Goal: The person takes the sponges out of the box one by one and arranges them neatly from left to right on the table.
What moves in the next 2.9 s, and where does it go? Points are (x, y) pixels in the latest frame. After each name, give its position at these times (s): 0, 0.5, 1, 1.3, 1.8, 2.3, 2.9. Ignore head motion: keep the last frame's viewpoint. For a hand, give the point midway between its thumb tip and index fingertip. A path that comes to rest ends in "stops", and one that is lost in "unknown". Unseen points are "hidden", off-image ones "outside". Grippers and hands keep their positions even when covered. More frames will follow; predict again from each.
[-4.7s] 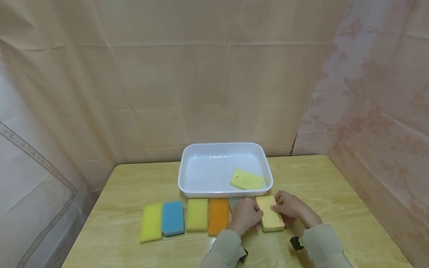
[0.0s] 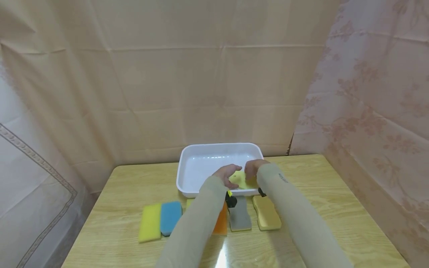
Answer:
thin yellow-green sponge with hole: (243, 179) (243, 179) (243, 179) (243, 176) (241, 168) (246, 166) (254, 168)
left hand: (241, 170) (238, 170) (237, 170) (234, 165) (231, 158) (234, 159) (242, 162)
right hand: (247, 177) (248, 178) (247, 173) (245, 169) (244, 160) (251, 159) (260, 161)

